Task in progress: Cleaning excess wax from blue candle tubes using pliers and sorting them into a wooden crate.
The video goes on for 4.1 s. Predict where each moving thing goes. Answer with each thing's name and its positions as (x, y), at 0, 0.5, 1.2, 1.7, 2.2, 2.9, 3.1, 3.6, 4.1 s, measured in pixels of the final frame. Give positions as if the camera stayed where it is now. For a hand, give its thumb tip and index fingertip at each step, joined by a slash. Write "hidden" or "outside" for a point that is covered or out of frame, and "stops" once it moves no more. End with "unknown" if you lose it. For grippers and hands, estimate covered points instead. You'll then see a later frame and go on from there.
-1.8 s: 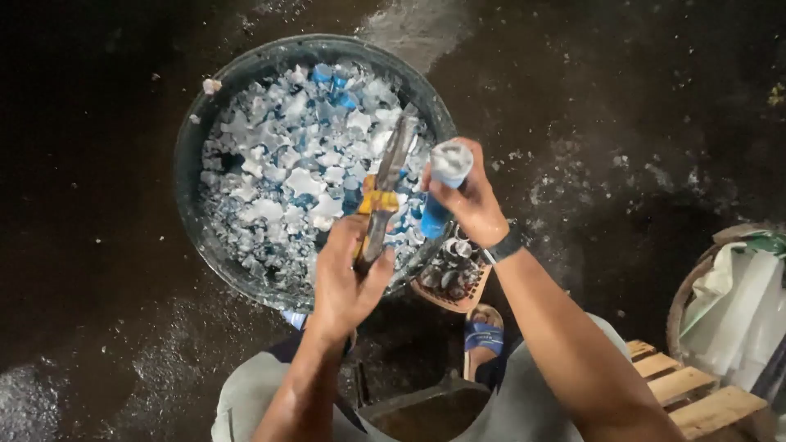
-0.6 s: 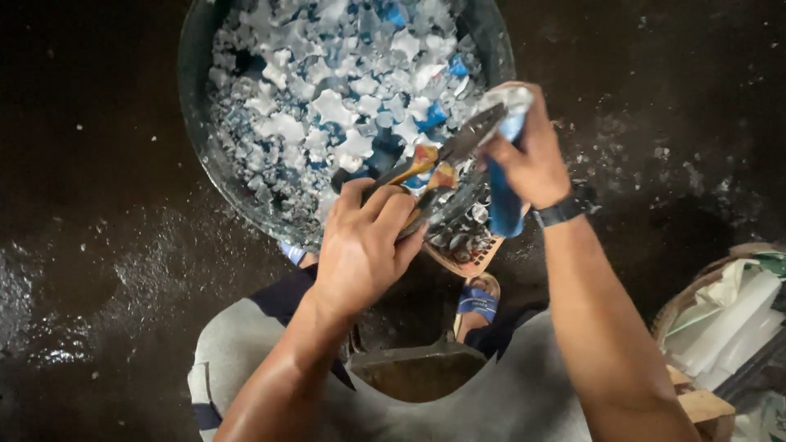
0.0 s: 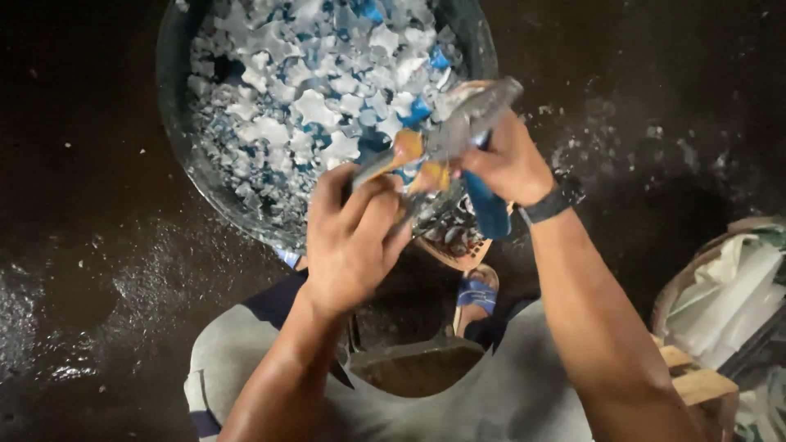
pliers with yellow and black handles: (432, 155) (393, 145) (409, 159) (421, 177) (477, 217) (484, 238) (475, 236) (475, 235) (476, 244)
blue candle tube: (483, 178) (510, 163) (515, 150) (494, 126) (572, 201) (497, 268) (494, 266) (490, 276) (491, 276)
left hand: (408, 209)/(398, 197) (387, 202)/(374, 194) (387, 209)/(383, 200) (409, 230)/(393, 215) (473, 247)/(461, 232) (489, 270)/(468, 259) (481, 268)/(465, 258) (479, 264)/(463, 250) (476, 267)/(469, 267)
right hand: (447, 145)/(444, 152) (521, 99)/(489, 91) (497, 115)/(477, 108) (482, 139)/(496, 98) (574, 143)/(577, 134) (485, 229)/(497, 217) (482, 230)/(495, 220) (485, 234)/(493, 230) (487, 245)/(500, 228)

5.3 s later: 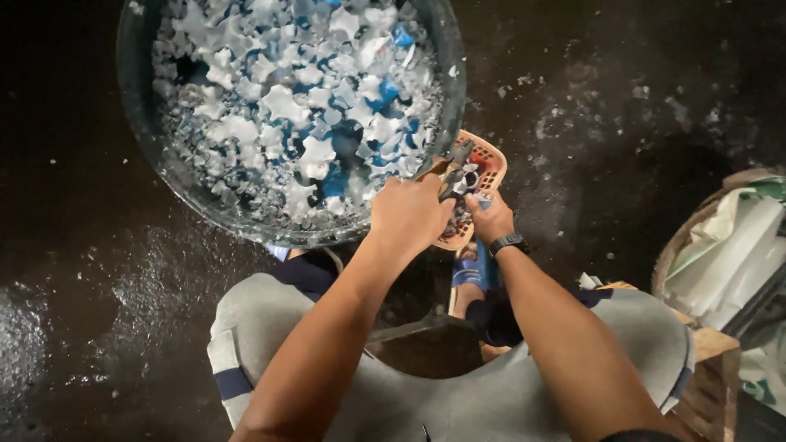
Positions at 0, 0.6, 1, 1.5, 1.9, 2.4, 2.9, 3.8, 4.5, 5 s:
pliers with yellow and black handles: (445, 172) (435, 174) (363, 173) (391, 188) (400, 184) (175, 102) (136, 65) (177, 113) (240, 123) (229, 136)
blue candle tube: (488, 239) (525, 192) outside (550, 441) hidden hidden hidden hidden hidden hidden
blue candle tube: hidden hidden hidden hidden hidden hidden hidden (345, 141) (368, 120) (345, 88)
left hand: (452, 203)/(431, 197) (439, 196)/(423, 202) (352, 192)/(343, 212) (377, 216)/(374, 231) (382, 225)/(382, 229) (189, 156)/(219, 170) (157, 124)/(193, 135) (194, 175)/(233, 187) (277, 192)/(257, 191) (256, 197)/(236, 187)
right hand: (468, 195)/(480, 195) (545, 151)/(548, 134) outside (590, 441)/(583, 441) (762, 373)/(766, 365) (359, 177)/(351, 170) (352, 160)/(357, 157) (331, 134)/(350, 102) (320, 99)/(355, 50) (306, 97)/(332, 51)

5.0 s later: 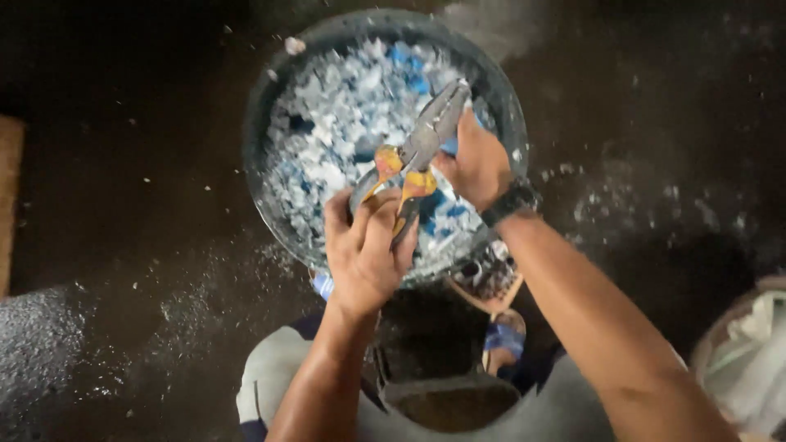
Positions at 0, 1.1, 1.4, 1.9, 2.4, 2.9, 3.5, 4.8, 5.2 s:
pliers with yellow and black handles: (408, 167) (487, 204) (502, 223) (506, 284) (500, 283) (494, 287) (516, 245) (462, 138) (343, 83)
blue candle tube: (457, 150) (578, 223) (598, 240) (559, 285) (531, 302) (523, 304) (613, 271) hidden hidden
left hand: (415, 214)/(400, 205) (471, 248)/(464, 235) (488, 267)/(483, 251) (502, 306)/(493, 287) (506, 314)/(491, 301) (500, 305)/(488, 304) (518, 268)/(503, 258) (451, 198)/(442, 189) (353, 130)/(353, 139)
right hand: (427, 152)/(451, 122) (568, 179)/(550, 162) (567, 202)/(573, 170) (535, 262)/(550, 252) (510, 281)/(523, 268) (512, 289)/(526, 278) (599, 248)/(617, 229) (649, 254)/(647, 251) (453, 169)/(448, 156)

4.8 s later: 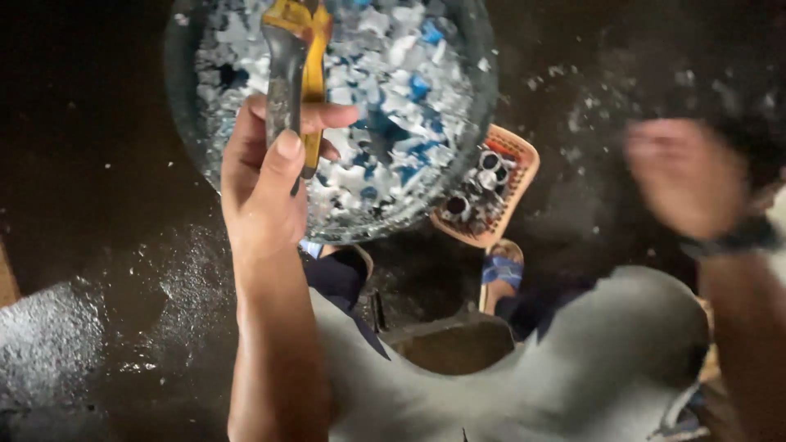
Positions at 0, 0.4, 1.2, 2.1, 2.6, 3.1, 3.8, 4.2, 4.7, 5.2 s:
pliers with yellow and black handles: (298, 43) outside (137, 4) (101, 16) (338, 88) (367, 83) (373, 74) (373, 70) (370, 78) (413, 136)
blue candle tube: hidden hidden (396, 138) (405, 97) (435, 84) (437, 61) (436, 68) (447, 58) (511, 88) (489, 96)
left hand: (296, 135)/(307, 122) (191, 60)/(208, 74) (169, 60)/(203, 73) (184, 93)/(200, 89) (346, 154)/(331, 150) (373, 136)/(358, 121) (372, 128)/(360, 117) (373, 122)/(363, 110) (369, 134)/(357, 123) (411, 159)/(396, 140)
right hand: (642, 151)/(641, 147) (410, 86)/(403, 72) (402, 147)/(418, 136) (387, 108)/(390, 66) (413, 93)/(433, 34) (412, 68)/(451, 18) (424, 75)/(445, 14) (430, 72)/(455, 12) (529, 29)/(494, 6) (511, 30)/(464, 28)

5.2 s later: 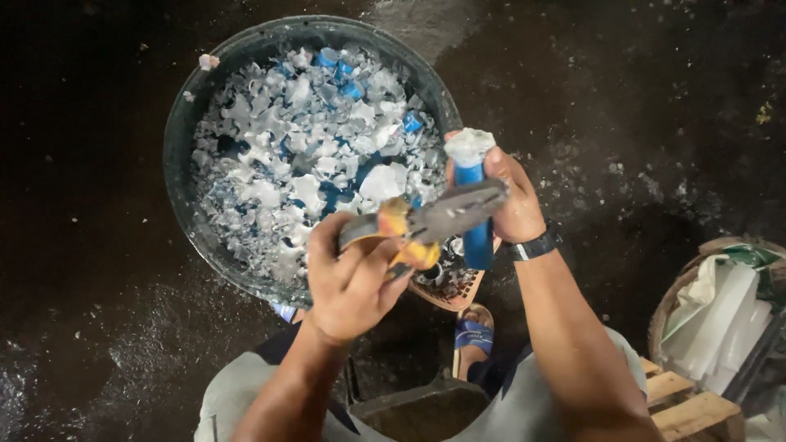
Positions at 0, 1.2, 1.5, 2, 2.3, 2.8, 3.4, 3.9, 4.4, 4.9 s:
pliers with yellow and black handles: (413, 230) (453, 207) (467, 222) (462, 286) (446, 286) (440, 285) (449, 279) (443, 286) (431, 270) (320, 182)
blue candle tube: (473, 196) (519, 175) (534, 193) (552, 225) (496, 258) (486, 270) (740, 337) outside hidden hidden
left hand: (410, 249)/(398, 232) (441, 250)/(429, 240) (452, 271)/(446, 255) (467, 327)/(443, 318) (444, 313)/(437, 312) (433, 301)/(425, 303) (452, 297)/(447, 279) (444, 309)/(432, 282) (424, 292)/(404, 295) (324, 221)/(315, 230)
right hand: (491, 151)/(452, 142) (498, 183)/(529, 145) (514, 203)/(538, 166) (527, 220)/(550, 209) (474, 257)/(501, 252) (466, 276)/(491, 250) (697, 275)/(711, 288) outside (670, 386)/(677, 388) (456, 219)/(454, 212)

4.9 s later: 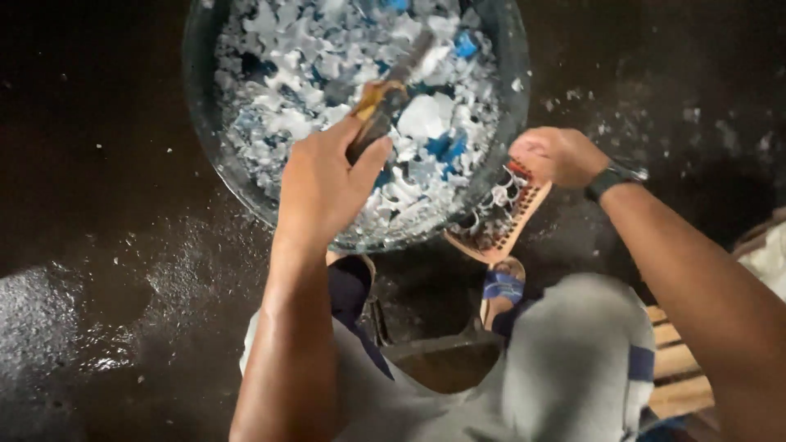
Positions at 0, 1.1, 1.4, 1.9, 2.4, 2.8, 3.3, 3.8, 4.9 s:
pliers with yellow and black handles: (384, 101) (294, 42) (293, 51) (343, 75) (403, 47) (399, 53) (424, 145) (487, 157) (534, 187)
blue candle tube: hidden (421, 162) (398, 153) (427, 109) (461, 117) (465, 114) (509, 100) (552, 126) (580, 164)
left hand: (389, 150)/(374, 161) (317, 97)/(317, 111) (309, 100)/(315, 115) (355, 117)/(353, 136) (417, 127)/(400, 116) (408, 131)/(393, 129) (416, 206)/(397, 186) (471, 214)/(454, 192) (526, 236)/(507, 216)
right hand: (515, 158)/(512, 150) (416, 171)/(427, 140) (400, 163)/(414, 127) (463, 74)/(466, 43) (495, 38)/(449, 63) (492, 41)/(458, 64) (485, 106)/(521, 78) (529, 130)/(563, 102) (572, 167)/(585, 167)

